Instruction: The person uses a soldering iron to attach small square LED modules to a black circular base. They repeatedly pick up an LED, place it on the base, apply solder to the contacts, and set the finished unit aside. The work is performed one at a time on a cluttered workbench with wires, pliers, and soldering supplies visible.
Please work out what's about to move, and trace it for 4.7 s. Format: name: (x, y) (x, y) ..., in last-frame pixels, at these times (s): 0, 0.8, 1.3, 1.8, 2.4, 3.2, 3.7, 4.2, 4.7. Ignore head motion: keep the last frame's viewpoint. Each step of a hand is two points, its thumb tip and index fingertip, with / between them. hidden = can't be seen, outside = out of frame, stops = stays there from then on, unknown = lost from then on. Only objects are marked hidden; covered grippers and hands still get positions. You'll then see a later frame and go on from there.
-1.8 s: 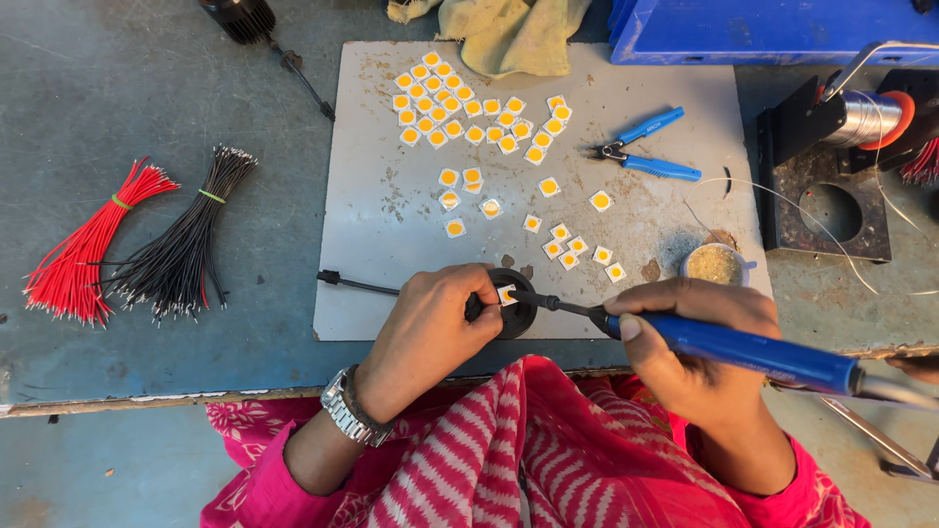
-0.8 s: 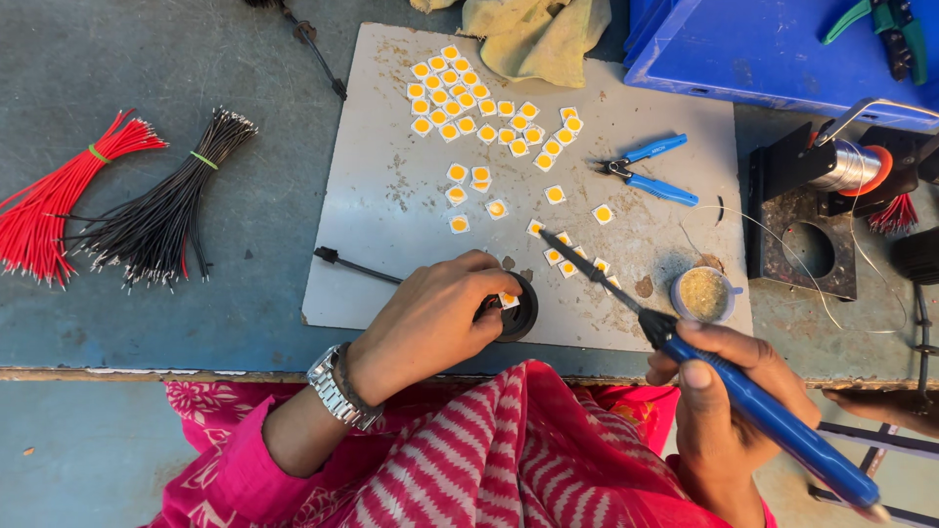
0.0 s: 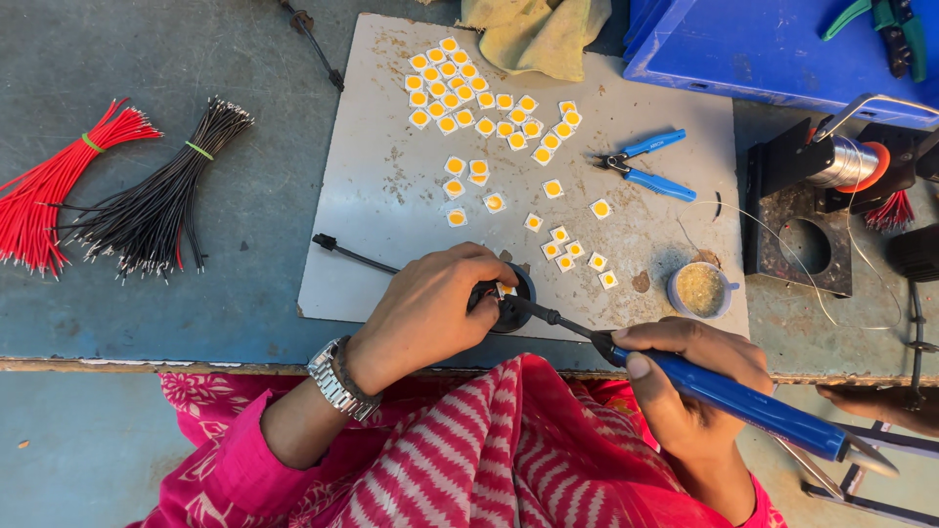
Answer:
blue soldering iron: (687, 377) (699, 368) (700, 367) (705, 332) (530, 257) (607, 256) (627, 275) (616, 267) (543, 281)
small square LED module: (506, 290) (505, 288) (504, 288) (510, 297) hidden hidden (537, 300) (534, 287) hidden
left hand: (491, 305)/(507, 284) (495, 301)/(506, 280) (495, 300)/(505, 281) (493, 309)/(504, 271) (487, 318)/(486, 266) (523, 339)/(492, 280) (489, 318)/(493, 295) (501, 291)/(501, 280) (496, 320)/(495, 309)
right hand: (633, 355)/(631, 336) (651, 344)/(646, 325) (653, 344)/(648, 325) (666, 332)/(674, 302) (510, 308)/(507, 256) (528, 281)/(583, 270) (542, 327)/(611, 295) (532, 300)/(603, 277) (517, 312)/(534, 301)

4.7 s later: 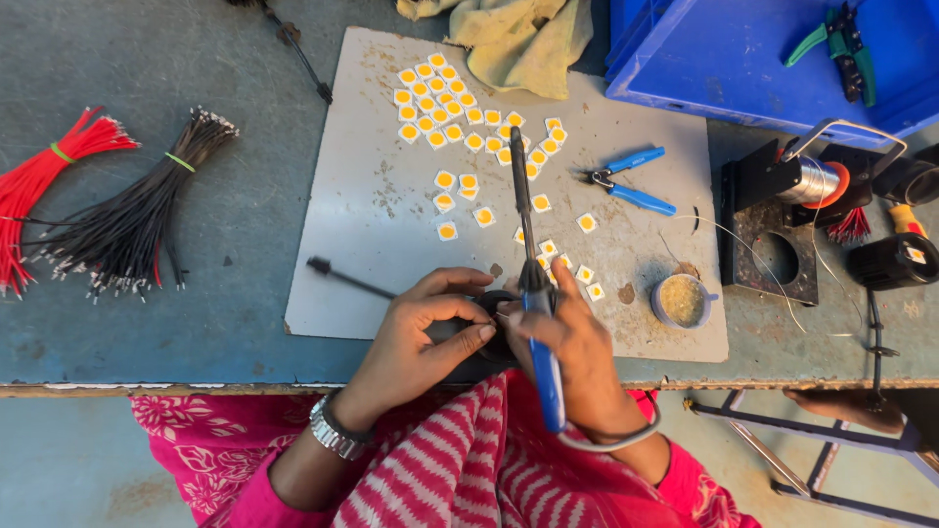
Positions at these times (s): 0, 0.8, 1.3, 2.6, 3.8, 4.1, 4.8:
blue soldering iron: (536, 296) (541, 293) (535, 288) (534, 299) (730, 311) (671, 315) (617, 299)
small blue cup of flux: (681, 301) (681, 301) (681, 301) (681, 301) (668, 302) (583, 332) (534, 335)
left hand: (490, 335)/(488, 324) (482, 341)/(506, 325) (489, 346)/(511, 331) (483, 357)/(477, 347) (479, 349)/(484, 334) (496, 343)/(492, 330) (494, 349)/(481, 344)
right hand: (510, 326)/(529, 316) (514, 332)/(532, 298) (511, 332)/(526, 295) (511, 339)/(522, 307) (635, 323)/(723, 305) (574, 374)/(659, 328) (540, 382)/(602, 326)

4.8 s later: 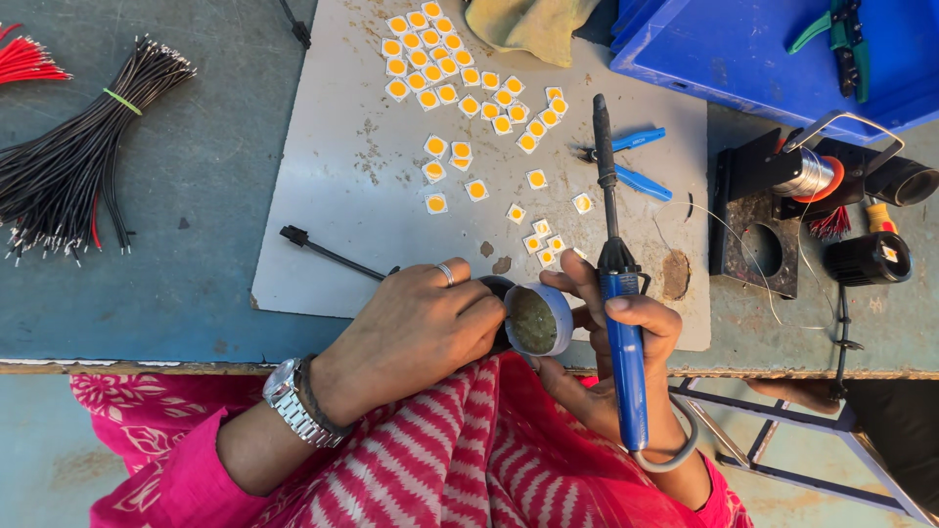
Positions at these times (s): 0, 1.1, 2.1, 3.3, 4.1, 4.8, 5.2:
blue soldering iron: (621, 286) (783, 326) (550, 311) (566, 313) (700, 355) (692, 359) (685, 355)
small blue cup of flux: (536, 320) (702, 309) (719, 312) stops
right hand: (533, 366)/(606, 313) (662, 327)/(757, 333) (504, 363)/(542, 353) (512, 381)/(550, 350) (689, 411)/(697, 383) (661, 347)/(659, 329) (629, 337)/(625, 322)

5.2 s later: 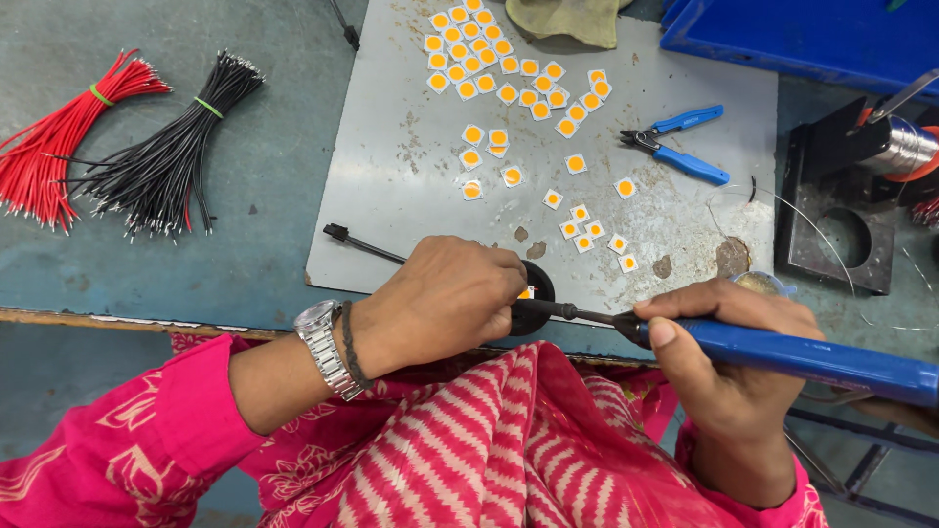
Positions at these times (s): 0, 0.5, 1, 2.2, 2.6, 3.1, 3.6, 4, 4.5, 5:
blue soldering iron: (719, 340) (718, 339) (725, 340) (770, 363) (765, 367) (757, 372) (748, 373) (722, 384) (713, 381) (704, 384)
left hand: (501, 309)/(496, 299) (502, 313)/(499, 300) (501, 310)/(500, 301) (504, 313)/(504, 306) (508, 313)/(525, 290) (511, 311)/(527, 283) (507, 313)/(526, 291) (509, 312)/(524, 289) stops
right hand: (655, 319)/(654, 304) (629, 314)/(632, 305) (648, 313)/(651, 301) (736, 348)/(731, 331) (740, 351)/(742, 328) (705, 349)/(702, 332) (679, 345)/(677, 331) (652, 350)/(655, 337) (635, 341)/(641, 334) (623, 346)/(630, 344)

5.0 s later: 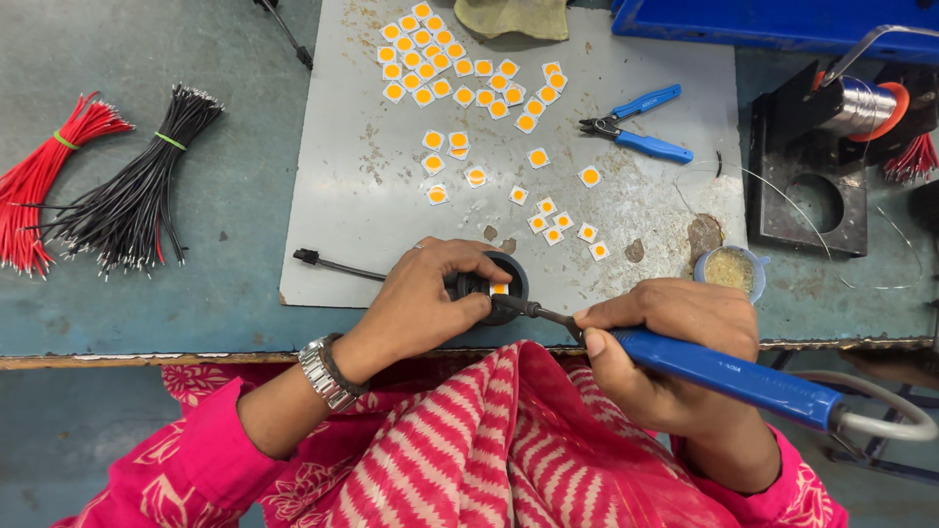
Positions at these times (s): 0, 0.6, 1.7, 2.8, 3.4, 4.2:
blue soldering iron: (672, 356) (673, 361) (687, 377) (681, 368) (684, 369) (721, 377)
right hand: (590, 328)/(597, 324) (595, 331)/(603, 327) (608, 341)/(617, 333) (602, 332)/(608, 328) (608, 335)/(614, 331) (649, 341)/(657, 333)

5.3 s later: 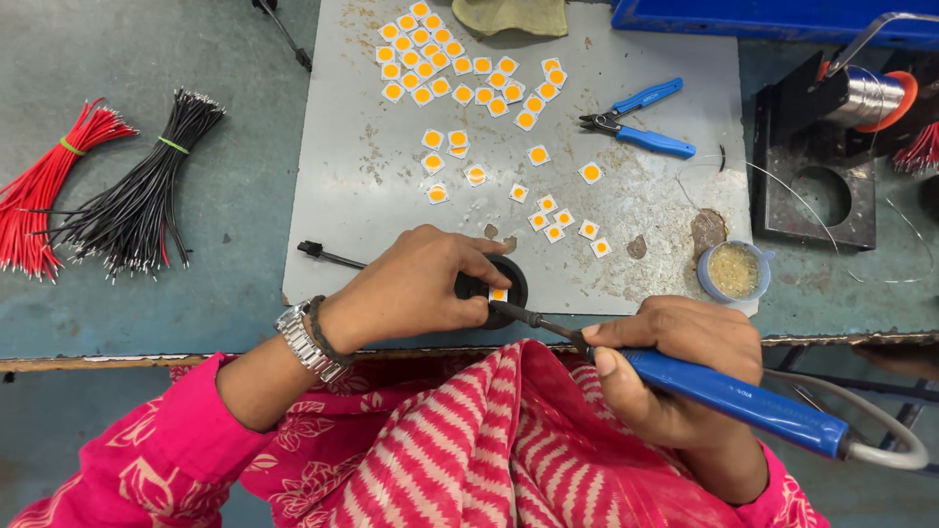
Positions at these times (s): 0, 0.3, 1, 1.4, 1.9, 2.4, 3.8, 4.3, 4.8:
blue soldering iron: (672, 374) (672, 373) (669, 384) (708, 374) (818, 355) outside hidden hidden hidden
black round housing with cable: (491, 292) (492, 292) (490, 292) (491, 291) (487, 294) (813, 197) hidden hidden hidden
left hand: (477, 308)/(501, 283) (478, 308)/(503, 282) (477, 308)/(499, 283) (476, 308)/(500, 283) (477, 347)/(490, 261) (798, 330)/(843, 173) unknown
right hand: (597, 342)/(607, 338) (596, 344)/(606, 340) (599, 351)/(605, 340) (638, 336)/(648, 331) (854, 357)/(849, 343) outside unknown

